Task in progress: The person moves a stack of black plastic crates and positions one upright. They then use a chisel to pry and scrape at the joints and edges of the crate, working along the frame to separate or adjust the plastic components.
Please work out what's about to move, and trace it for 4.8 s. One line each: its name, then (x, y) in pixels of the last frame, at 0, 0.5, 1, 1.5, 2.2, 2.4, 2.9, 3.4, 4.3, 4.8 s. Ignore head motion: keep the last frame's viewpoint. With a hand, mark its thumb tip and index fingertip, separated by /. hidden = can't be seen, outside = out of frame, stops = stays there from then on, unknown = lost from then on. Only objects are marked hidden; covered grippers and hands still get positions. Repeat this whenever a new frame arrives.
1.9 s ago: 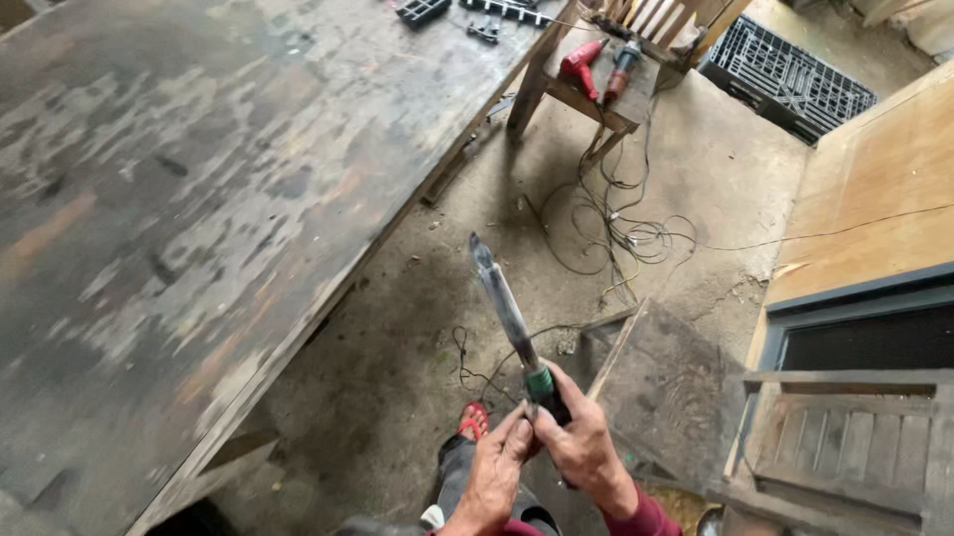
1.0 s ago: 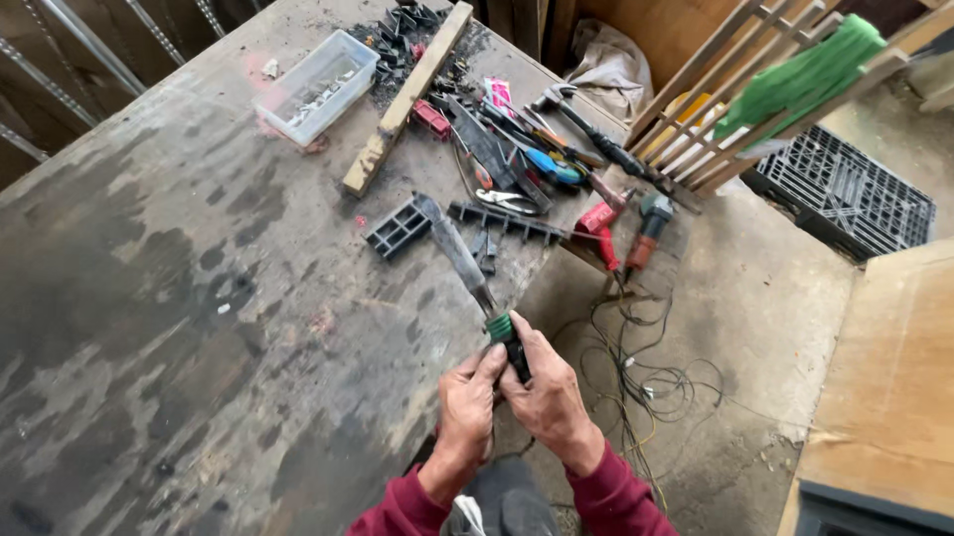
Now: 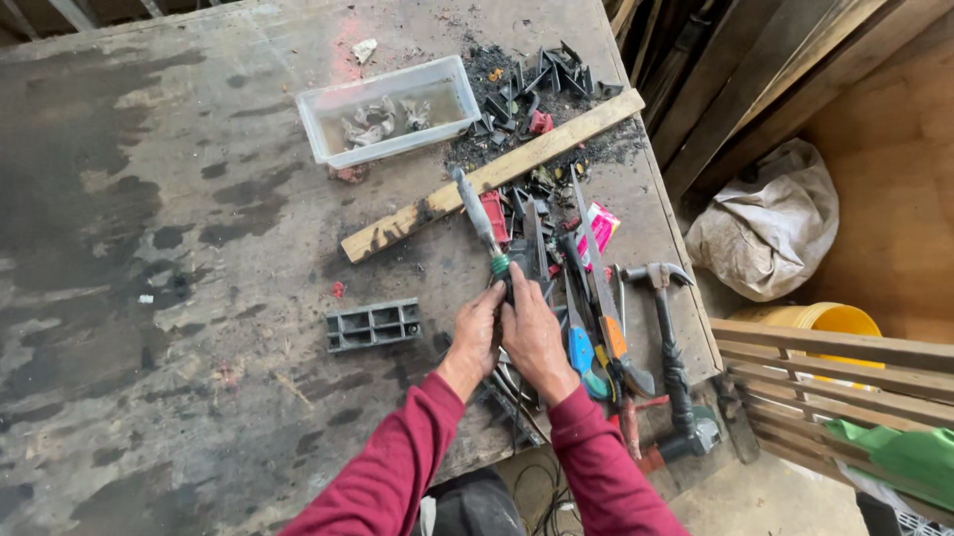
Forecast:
green-collared soldering iron with chisel tip: (493, 247) (455, 253) hidden hidden hidden hidden hidden hidden hidden hidden
left hand: (499, 286)/(512, 287) (468, 295)/(470, 307) (165, 486)/(171, 451) outside outside outside outside unknown
right hand: (507, 305)/(518, 262) (471, 318)/(476, 282) (240, 446)/(219, 422) outside outside outside outside outside outside outside

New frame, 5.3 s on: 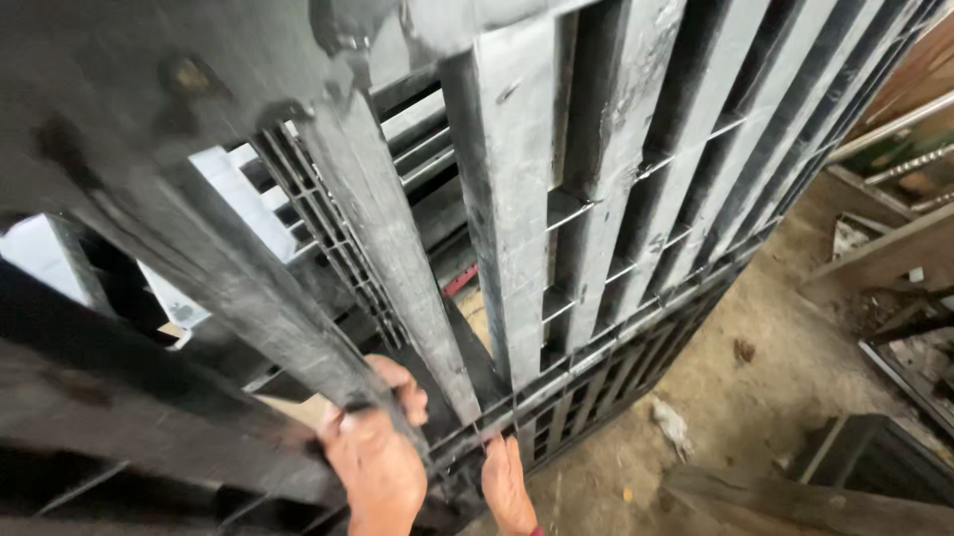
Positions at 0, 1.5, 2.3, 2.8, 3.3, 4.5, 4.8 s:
large black plastic pallet: (447, 417) (273, 329) (433, 316) (591, 295) (572, 273) (617, 207) (652, 183)
left hand: (371, 406)/(403, 391) (581, 461)/(591, 452) outside outside outside/(864, 91) (489, 396)/(531, 334) (467, 433)/(517, 365)
right hand: (491, 438)/(485, 425) (372, 474)/(368, 482) (519, 441)/(495, 448) (641, 398)/(587, 386) (622, 382)/(574, 376) (565, 345)/(551, 343) (581, 344)/(559, 342)

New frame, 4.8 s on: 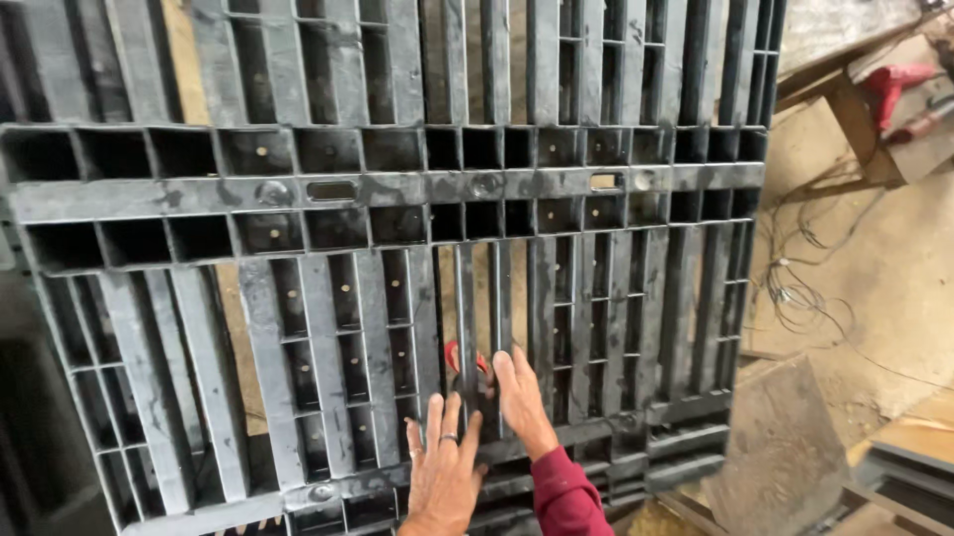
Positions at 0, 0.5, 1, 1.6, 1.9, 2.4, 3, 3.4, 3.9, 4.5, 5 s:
large black plastic pallet: (470, 186) (458, 124) (454, 135) (448, 140) (446, 104) (426, 59) (426, 66) (444, 61) (450, 64) (444, 31) (419, 29)
left hand: (485, 466)/(476, 405) (495, 424)/(479, 372) (507, 277)/(487, 224) (524, 281)/(507, 231) (521, 291)/(511, 244) (549, 298)/(526, 255) (562, 310)/(554, 266) (603, 328)/(586, 278) (669, 285)/(664, 243) (709, 203)/(701, 162) (722, 170)/(719, 130)
right hand: (503, 352)/(493, 359) (502, 299)/(503, 273) (522, 282)/(514, 258) (538, 290)/(538, 264) (575, 286)/(571, 257) (565, 303)/(566, 275) (577, 291)/(573, 271) (755, 364)/(755, 342) (833, 274)/(832, 256) (863, 151)/(859, 138) (857, 100)/(856, 78)

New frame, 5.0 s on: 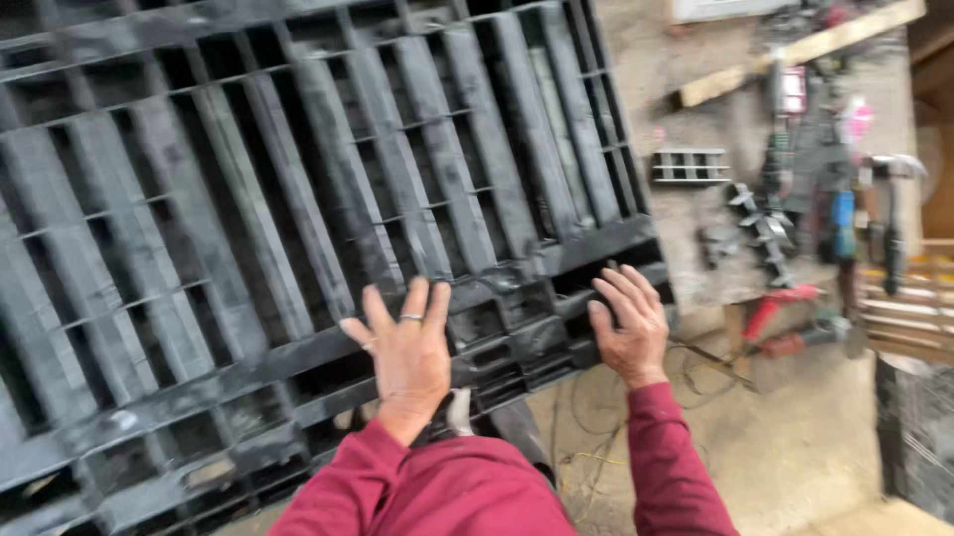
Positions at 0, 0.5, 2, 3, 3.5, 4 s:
green-collared soldering iron with chisel tip: (778, 125) (778, 125) (647, 248) (475, 321) (484, 285) (489, 286)
large black plastic pallet: (216, 45) (414, 54) (210, 117) stops
left hand: (433, 328)/(441, 286) (666, 272)/(672, 233) (548, 246)/(547, 223) (324, 187)/(311, 157) (333, 162)/(332, 138) (326, 152)/(328, 126)
right hand: (594, 301)/(597, 280) (748, 239)/(758, 223) (669, 305)/(653, 282) (462, 367)/(469, 341) (479, 319)/(485, 298) (485, 318)/(497, 289)

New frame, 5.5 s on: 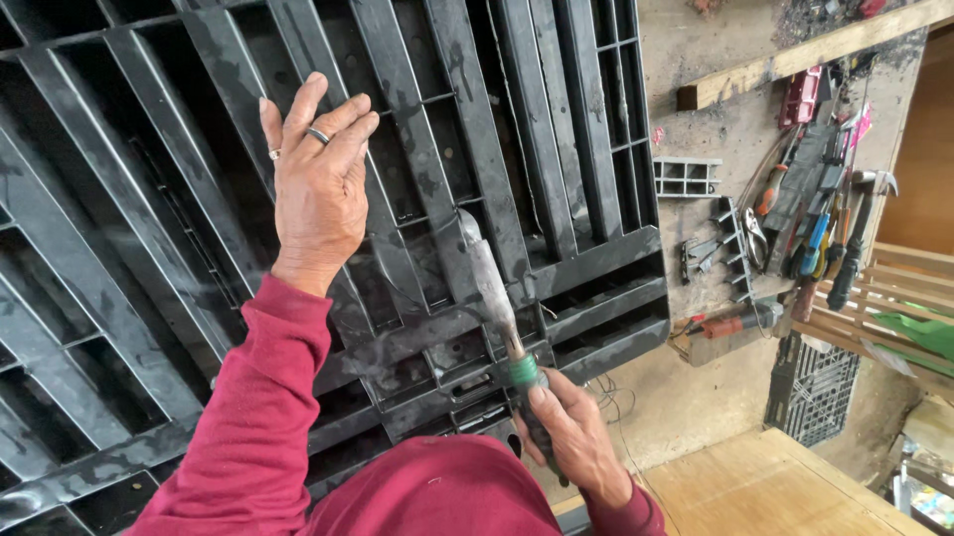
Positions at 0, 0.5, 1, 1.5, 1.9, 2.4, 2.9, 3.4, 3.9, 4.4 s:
green-collared soldering iron with chisel tip: (508, 335) (521, 320) (520, 320) (492, 343) (494, 320) (491, 315) (497, 312) (526, 323) (517, 315) (526, 298)
left hand: (369, 143)/(379, 125) (368, 135)/(378, 116) (370, 131)/(383, 112) (362, 128)/(372, 112) (354, 128)/(365, 114) (358, 137)/(363, 117) (363, 134)/(363, 112) (357, 132)/(355, 111) (359, 132)/(357, 111) (377, 137)/(375, 117)
right hand: (537, 390)/(517, 390) (557, 379)/(538, 360) (539, 376)/(539, 379) (504, 423)/(494, 409) (536, 381)/(507, 397) (533, 371)/(506, 394) (508, 381)/(518, 344) (552, 394)/(559, 349) (534, 392)/(541, 352) (537, 367)/(549, 326)

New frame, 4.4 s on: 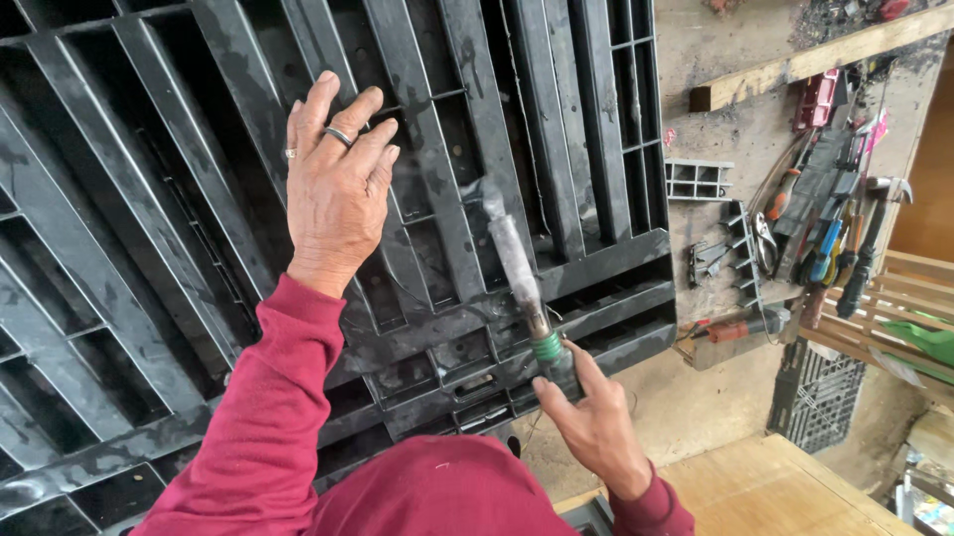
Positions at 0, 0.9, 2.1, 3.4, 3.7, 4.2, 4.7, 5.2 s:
green-collared soldering iron with chisel tip: (534, 313) (590, 331) (431, 372) (406, 350) (405, 350) (403, 350) (403, 355) (406, 376)
left hand: (394, 148)/(393, 128) (469, 217)/(462, 208) (439, 437)/(454, 426) (406, 399)/(420, 405) (407, 401)/(420, 405) (408, 399)/(422, 405) (413, 400)/(426, 408) (422, 420)/(441, 416)
right hand: (541, 382)/(556, 342) (567, 414)/(573, 362) (453, 435)/(468, 388) (411, 437)/(439, 374) (412, 439)/(438, 373) (411, 440)/(435, 373) (407, 445)/(434, 378) (419, 462)/(431, 400)

